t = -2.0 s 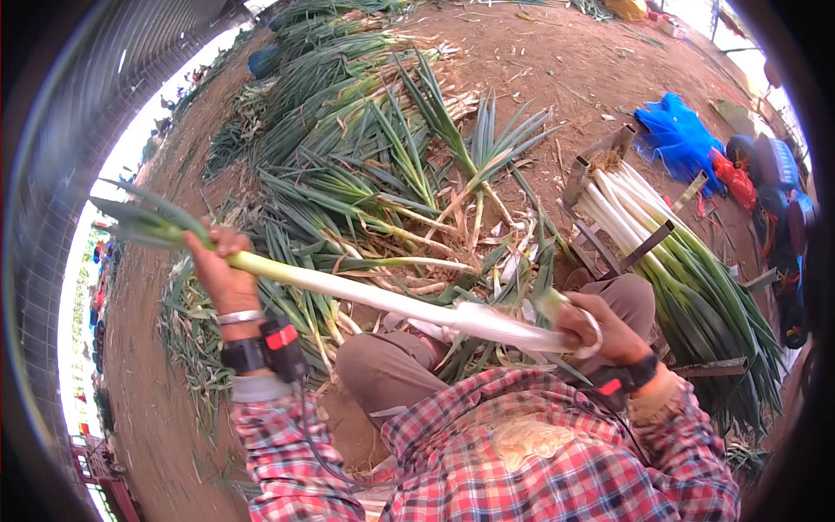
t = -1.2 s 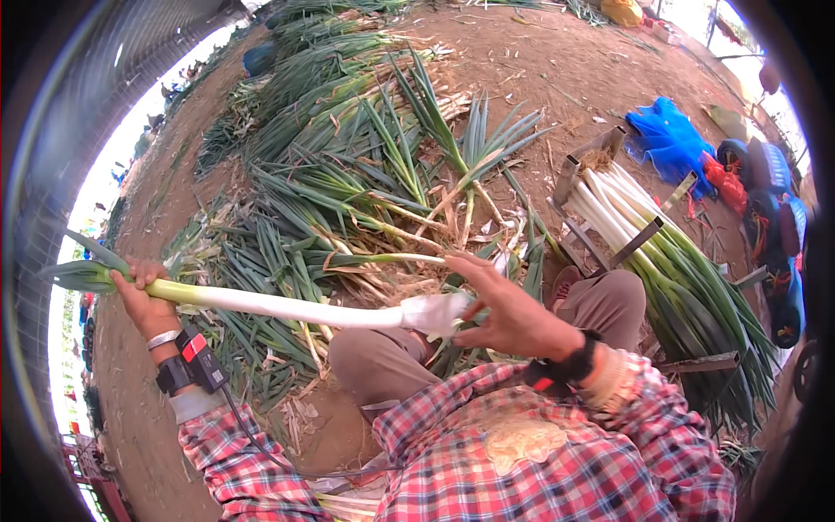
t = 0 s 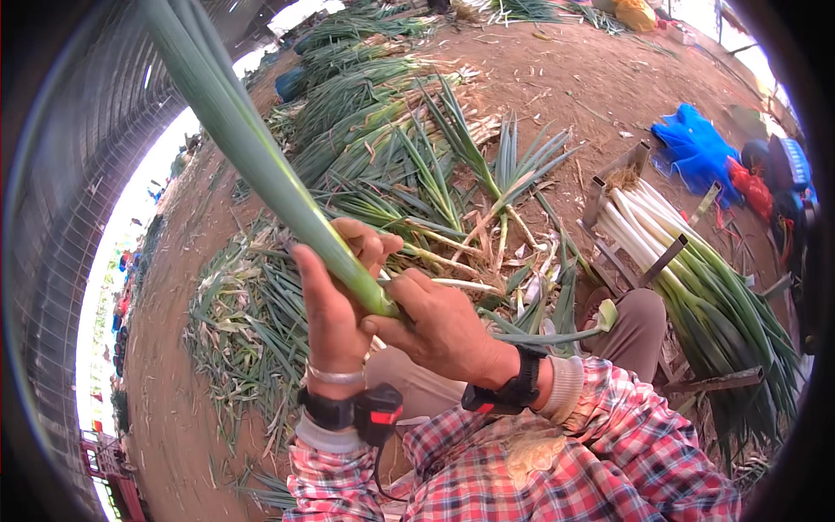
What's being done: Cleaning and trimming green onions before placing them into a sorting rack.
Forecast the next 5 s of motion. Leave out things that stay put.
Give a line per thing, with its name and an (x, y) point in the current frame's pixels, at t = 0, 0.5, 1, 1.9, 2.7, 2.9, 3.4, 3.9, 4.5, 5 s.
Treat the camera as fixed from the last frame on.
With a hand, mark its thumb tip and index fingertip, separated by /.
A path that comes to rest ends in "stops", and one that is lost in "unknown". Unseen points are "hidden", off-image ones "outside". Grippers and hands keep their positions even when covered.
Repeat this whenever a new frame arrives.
long white-stalked green onion: (365, 290) (367, 307) (282, 310) (305, 322) (333, 311) (352, 314) (345, 315) (350, 329) (369, 331) (369, 343)
left hand: (294, 235)/(349, 239) (242, 244)/(318, 213) (164, 275)/(194, 263) (189, 253)/(204, 233) (214, 248)/(229, 242) (248, 249)/(257, 246) (223, 261)/(236, 266) (217, 277)/(234, 282) (241, 272)/(257, 276) (212, 301)/(225, 306)
right hand: (372, 326)/(395, 310) (466, 255)/(444, 287) (558, 367)/(562, 352) (405, 363)/(410, 350) (423, 346)/(431, 333) (435, 349)/(443, 340) (489, 326)/(490, 321) (431, 353)/(428, 331) (450, 346)/(448, 335) (592, 294)/(597, 295)

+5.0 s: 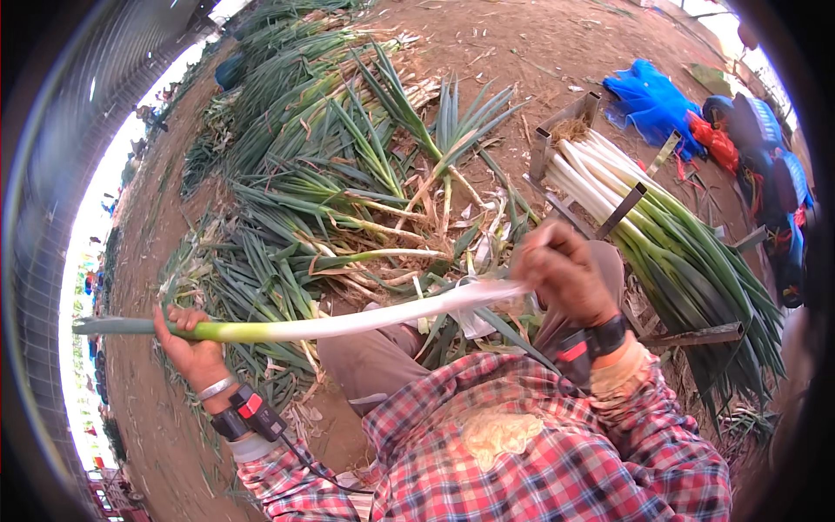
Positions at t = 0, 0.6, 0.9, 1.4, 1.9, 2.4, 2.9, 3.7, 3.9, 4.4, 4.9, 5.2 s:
long white-stalked green onion: (294, 330) (259, 266) (293, 236) (377, 224) (380, 176) (371, 214) (355, 244) (374, 268) (388, 283) (376, 305) (348, 307) (364, 316)
left hand: (152, 308)/(166, 311) (123, 252)/(138, 237) (158, 169)/(198, 133) (268, 162)/(308, 154) (367, 111)/(392, 117) (257, 150)/(284, 153) (208, 212)/(237, 223) (279, 202)/(296, 205) (278, 228)/(291, 228) (258, 287)/(268, 272) (240, 254)/(255, 254) (231, 265)/(261, 273)
right hand: (538, 252)/(544, 252) (431, 289)/(423, 250) (440, 325)/(433, 283) (486, 285)/(509, 272) (510, 299)/(536, 289) (549, 321)/(560, 315) (522, 283)/(524, 265) (532, 279)/(537, 276) (566, 273)/(562, 277) (539, 300)/(539, 288) (525, 314)/(525, 304) (526, 324)/(532, 319)

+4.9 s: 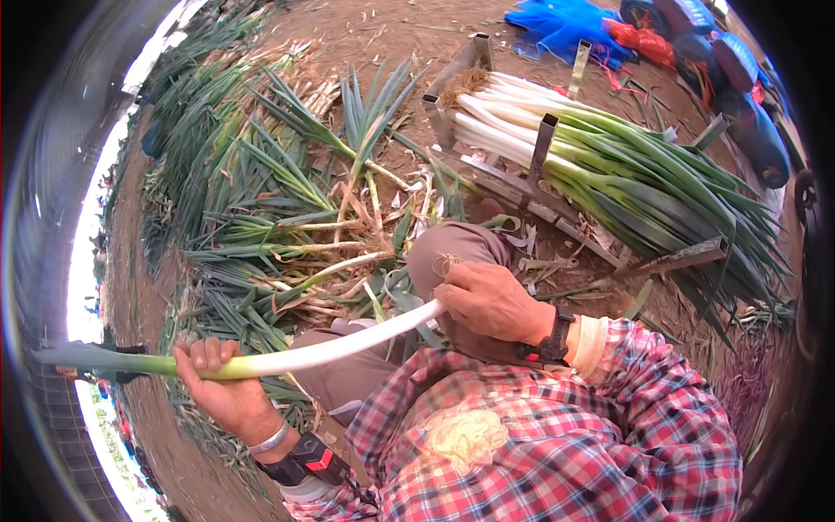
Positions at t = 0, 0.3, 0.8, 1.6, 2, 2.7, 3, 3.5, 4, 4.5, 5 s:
long white-stalked green onion: (261, 365) (268, 374) (268, 374) (143, 391) (127, 275) (598, 92) (606, 102) (574, 145) (590, 153) (593, 163) (593, 163)
left hand: (173, 349)/(182, 345) (161, 367)/(180, 368) (175, 384)/(194, 398) (83, 434)/(101, 433) (27, 254)/(38, 256) (568, 37)/(558, 17) (524, 93)/(520, 78) (541, 121)/(535, 101) (520, 123)/(522, 105) stops
right hand: (452, 306)/(446, 297) (457, 316)/(461, 309) (449, 296)/(443, 287) (509, 239)/(517, 234) (575, 214)/(566, 183) (667, 73)/(650, 56) (675, 106)/(661, 85) (638, 148)/(627, 132) (645, 146)/(646, 130) (675, 149)/(689, 170) (708, 185)/(711, 184)

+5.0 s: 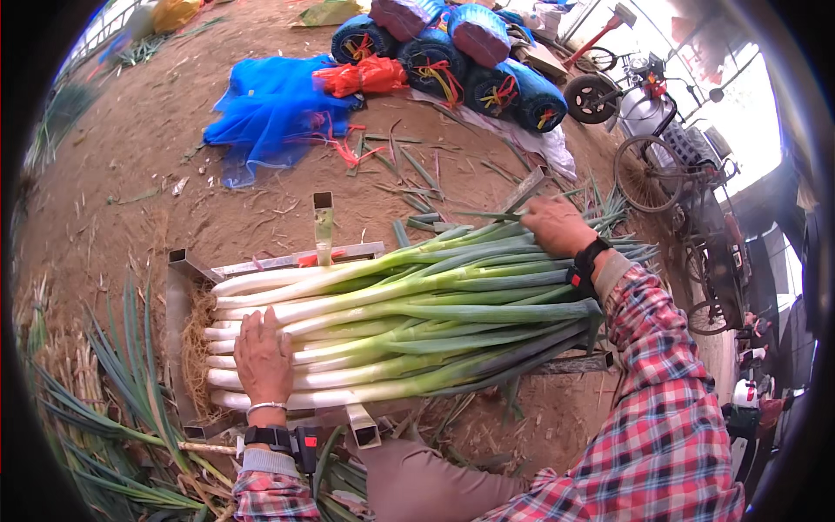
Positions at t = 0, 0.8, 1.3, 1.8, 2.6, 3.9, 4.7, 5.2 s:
left hand: (283, 338)/(268, 311) (310, 370)/(291, 344) unknown
right hand: (529, 242)/(529, 233) (528, 250)/(510, 229) unknown

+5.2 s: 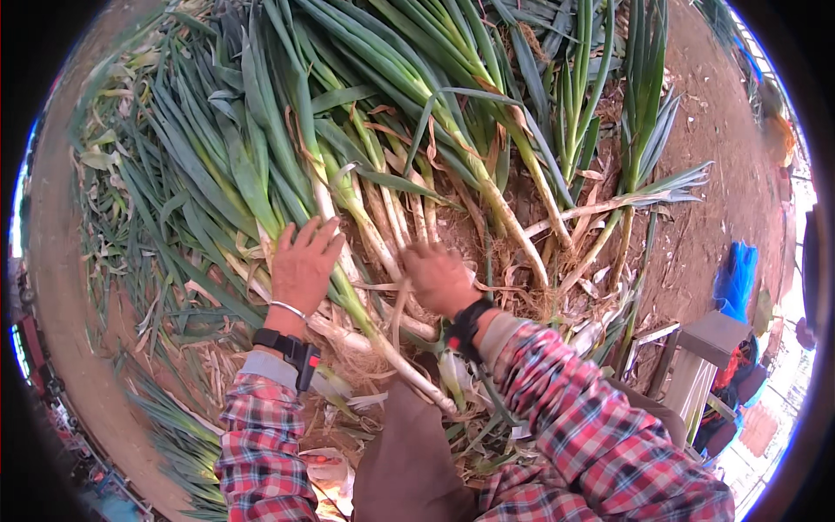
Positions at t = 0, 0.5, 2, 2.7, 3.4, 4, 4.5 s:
green onion with curved stalk: (318, 187) (318, 187) (318, 187) (324, 174) (279, 192) (274, 197) (274, 197)
slender green onion: (350, 300) (350, 300) (323, 296) (394, 308) (394, 308) (394, 308) hidden
small bunch of unpeeled green onions: (378, 202) (397, 181) (475, 204) (465, 204) (439, 210) (452, 208) (433, 193)
left hand: (322, 245)/(330, 227) (368, 235)/(370, 233) (352, 322)/(349, 320) (350, 214)/(360, 205) (289, 237)/(290, 226) (329, 268)/(330, 260) (400, 238)/(408, 227)
right hand: (417, 278)/(409, 260) (410, 251)/(399, 239) (529, 253)/(529, 246) (501, 288)/(502, 276) (435, 303)/(445, 293) (465, 288)/(470, 279) (489, 242)/(501, 232)

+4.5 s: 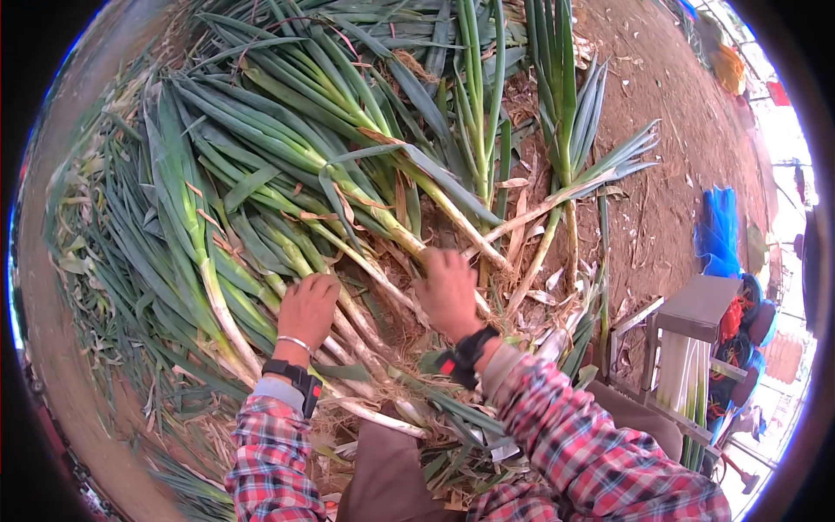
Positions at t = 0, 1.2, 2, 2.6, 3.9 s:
thick green onion with dirty skin: (385, 219) outside outside hidden outside
left hand: (330, 301)/(335, 289) outside outside unknown
right hand: (412, 285)/(423, 271) outside outside (551, 521)/(552, 493) outside

